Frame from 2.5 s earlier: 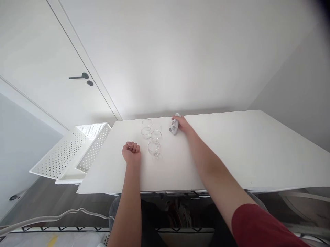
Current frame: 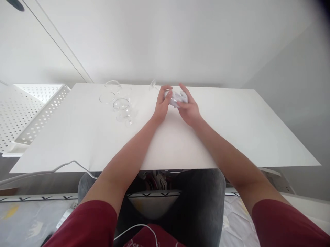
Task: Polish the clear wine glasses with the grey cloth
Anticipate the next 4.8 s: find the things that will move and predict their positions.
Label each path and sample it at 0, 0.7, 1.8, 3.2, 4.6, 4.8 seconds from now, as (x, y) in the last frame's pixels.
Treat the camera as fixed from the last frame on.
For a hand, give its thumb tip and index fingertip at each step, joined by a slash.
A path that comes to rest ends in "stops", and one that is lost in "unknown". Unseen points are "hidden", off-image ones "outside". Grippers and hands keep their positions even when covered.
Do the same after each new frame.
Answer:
grey cloth: (178, 98) (178, 103) (177, 99) (206, 89) (195, 97) (195, 95)
clear wine glass: (166, 93) (167, 96) (165, 96) (192, 99) (186, 98) (191, 101)
left hand: (171, 91)/(173, 90) (177, 97)/(176, 99) (171, 89)/(171, 92) (188, 108)/(184, 116) (186, 102)/(184, 114) (189, 108)/(182, 117)
right hand: (176, 102)/(179, 84) (180, 102)/(175, 92) (176, 107)/(173, 91) (216, 86)/(216, 86) (198, 86)/(192, 90) (201, 84)/(193, 97)

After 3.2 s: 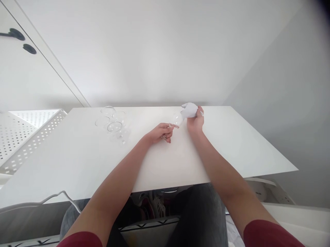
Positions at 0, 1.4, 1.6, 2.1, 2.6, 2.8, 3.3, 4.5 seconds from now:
grey cloth: (190, 110) (181, 117) (182, 115) (179, 115) (181, 118) (176, 114) (176, 117) (178, 116)
clear wine glass: (179, 119) (173, 118) (177, 122) (176, 122) (178, 123) (170, 116) (173, 121) (173, 119)
left hand: (175, 127)/(174, 134) (173, 123)/(174, 132) (177, 127)/(172, 135) (178, 126)/(168, 134) (178, 131)/(170, 137) (169, 120)/(167, 129) (172, 128)/(167, 132) (174, 125)/(168, 131)
right hand: (197, 108)/(198, 107) (182, 109)/(178, 112) (185, 107)/(180, 116) (174, 118)/(175, 114) (186, 110)/(180, 114) (180, 108)/(172, 112) (172, 117)/(172, 116) (183, 107)/(174, 110)

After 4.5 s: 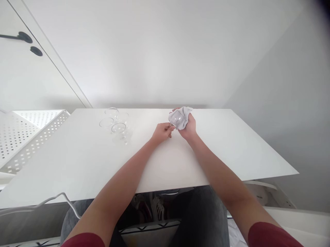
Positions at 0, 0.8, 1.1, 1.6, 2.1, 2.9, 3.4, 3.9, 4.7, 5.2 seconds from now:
grey cloth: (181, 117) (172, 126) (173, 129) (167, 130) (167, 125) (169, 130) (172, 125) (175, 120) (173, 121) (178, 117)
clear wine glass: (176, 120) (164, 117) (162, 121) (159, 121) (159, 121) (159, 121) (163, 117) (163, 117) (160, 115) (164, 118)
left hand: (176, 126)/(170, 133) (171, 121)/(167, 117) (167, 117)/(165, 115) (163, 114)/(161, 116) (161, 113)/(159, 115) (157, 112)/(159, 114) (162, 113)/(159, 111) (163, 113)/(161, 112) (160, 112)/(159, 111) (169, 119)/(164, 111)
right hand: (186, 109)/(177, 111) (168, 126)/(167, 122) (168, 128)/(167, 128) (163, 129)/(164, 128) (166, 127)/(164, 125) (163, 127)/(162, 129) unknown

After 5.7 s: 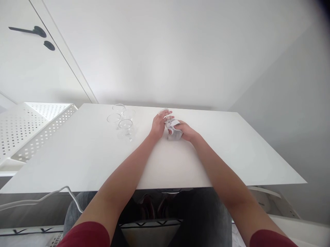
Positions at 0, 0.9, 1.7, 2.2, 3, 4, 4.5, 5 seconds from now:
grey cloth: (174, 130) (173, 125) (175, 121) (173, 131) (181, 130) (148, 139) (129, 131) (176, 112)
clear wine glass: (167, 119) (166, 116) (166, 115) (167, 117) (186, 114) (205, 114) stops
clear wine glass: (127, 128) (127, 128) (127, 128) (127, 128) (127, 128) (127, 128) (131, 124) (164, 102)
left hand: (164, 112)/(169, 111) (162, 110)/(166, 111) (163, 112)/(164, 109) (171, 116)/(168, 109) (172, 116)/(167, 110) unknown
right hand: (172, 128)/(170, 126) (171, 125)/(171, 121) (175, 123)/(175, 122) (176, 136)/(166, 130) (183, 136)/(178, 128) (154, 143)/(140, 122) (139, 137)/(128, 125) (170, 111)/(171, 107)

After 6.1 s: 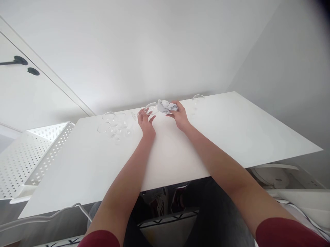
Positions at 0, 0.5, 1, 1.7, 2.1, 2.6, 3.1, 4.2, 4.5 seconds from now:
grey cloth: (167, 107) (166, 115) (166, 111) (163, 109) (166, 106) (164, 114) (157, 116) (158, 116) (161, 115)
left hand: (143, 110)/(145, 110) (146, 109)/(148, 109) (149, 110)/(151, 110) (145, 110)/(149, 110) (142, 110)/(145, 110) (146, 110)/(148, 111) (147, 109)/(153, 109) (153, 109)/(153, 109) (154, 110)/(153, 108)
right hand: (169, 111)/(170, 105) (166, 115)/(169, 108) (166, 110)/(174, 113) (170, 115)/(165, 106) (174, 114)/(176, 110) (163, 116)/(164, 112) (157, 125)/(155, 104) (157, 120)/(154, 109) (162, 112)/(162, 108)

